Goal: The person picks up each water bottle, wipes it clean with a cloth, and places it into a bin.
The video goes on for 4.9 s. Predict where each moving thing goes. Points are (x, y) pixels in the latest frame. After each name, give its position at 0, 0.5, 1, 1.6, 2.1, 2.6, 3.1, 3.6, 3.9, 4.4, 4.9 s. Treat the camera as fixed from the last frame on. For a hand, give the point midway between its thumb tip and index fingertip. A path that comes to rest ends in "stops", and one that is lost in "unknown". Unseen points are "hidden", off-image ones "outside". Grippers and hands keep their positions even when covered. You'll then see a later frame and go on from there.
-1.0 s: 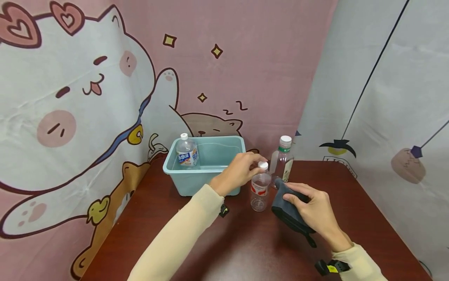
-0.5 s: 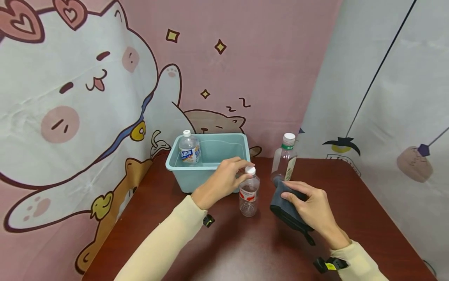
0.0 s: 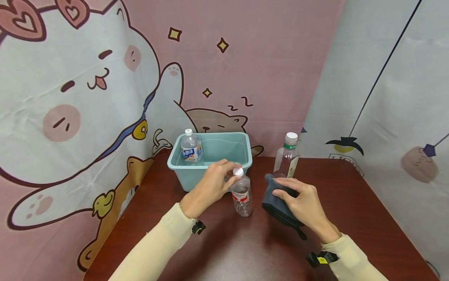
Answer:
dark gray cloth: (281, 204) (263, 195) (252, 195) (256, 201) (261, 222) (260, 223) (259, 215) (256, 201) (253, 195) (254, 199) (258, 207)
right hand: (278, 187) (260, 180) (248, 179) (252, 188) (252, 211) (253, 209) (251, 198) (252, 185) (248, 180) (250, 183) (253, 193)

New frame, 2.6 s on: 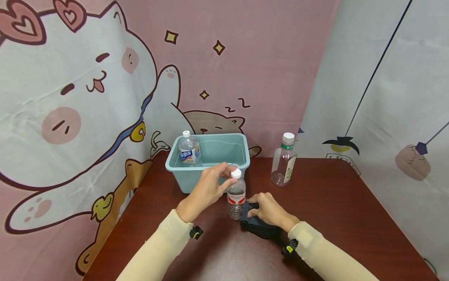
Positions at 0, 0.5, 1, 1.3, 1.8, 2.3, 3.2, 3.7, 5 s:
dark gray cloth: (259, 222) (258, 215) (255, 201) (251, 195) (252, 199) (256, 207) (258, 223) (256, 210) (253, 201)
right hand: (251, 209) (250, 198) (250, 185) (246, 180) (248, 183) (251, 193) (251, 207) (250, 194) (250, 184)

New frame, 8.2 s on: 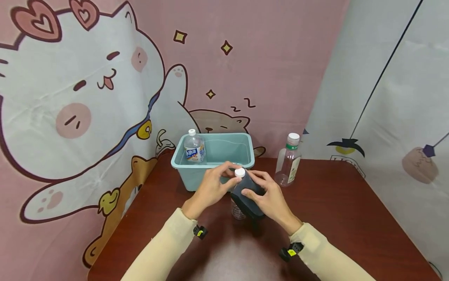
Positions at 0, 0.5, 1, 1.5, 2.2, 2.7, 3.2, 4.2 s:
dark gray cloth: (248, 196) (248, 196) (254, 194) (266, 188) (254, 192) (253, 197) (260, 212) (260, 214)
right hand: (250, 182) (250, 184) (258, 183) (271, 177) (254, 179) (251, 185) (253, 202) (252, 200)

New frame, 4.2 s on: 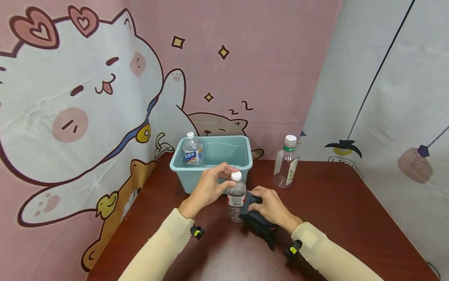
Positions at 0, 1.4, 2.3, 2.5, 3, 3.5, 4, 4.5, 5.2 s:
dark gray cloth: (258, 215) (252, 199) (257, 215) (258, 221) (260, 226) (259, 223) (257, 209) (253, 199) (252, 198)
right hand: (251, 202) (248, 185) (251, 201) (252, 208) (252, 216) (252, 211) (251, 196) (248, 185) (247, 186)

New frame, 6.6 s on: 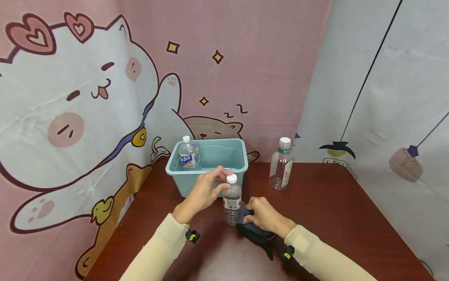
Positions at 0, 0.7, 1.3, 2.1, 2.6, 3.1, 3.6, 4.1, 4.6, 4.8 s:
dark gray cloth: (255, 227) (255, 227) (253, 212) (248, 199) (248, 200) (254, 200) (260, 200) stops
right hand: (248, 219) (247, 216) (247, 198) (242, 186) (243, 186) (249, 186) (255, 186) (257, 186) (258, 188) (256, 185)

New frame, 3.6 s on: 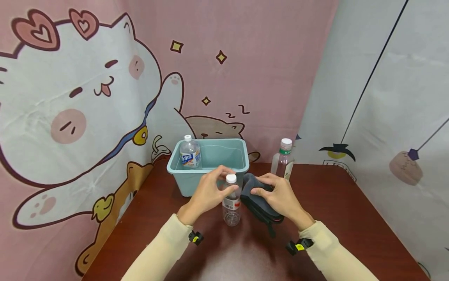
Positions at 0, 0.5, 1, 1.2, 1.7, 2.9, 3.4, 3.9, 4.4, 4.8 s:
dark gray cloth: (261, 200) (263, 201) (265, 203) (264, 201) (254, 199) (259, 229) (258, 224) (254, 205) (252, 202) (254, 207)
right hand: (256, 186) (258, 186) (259, 188) (257, 185) (248, 185) (250, 218) (250, 208) (248, 190) (246, 189) (249, 193)

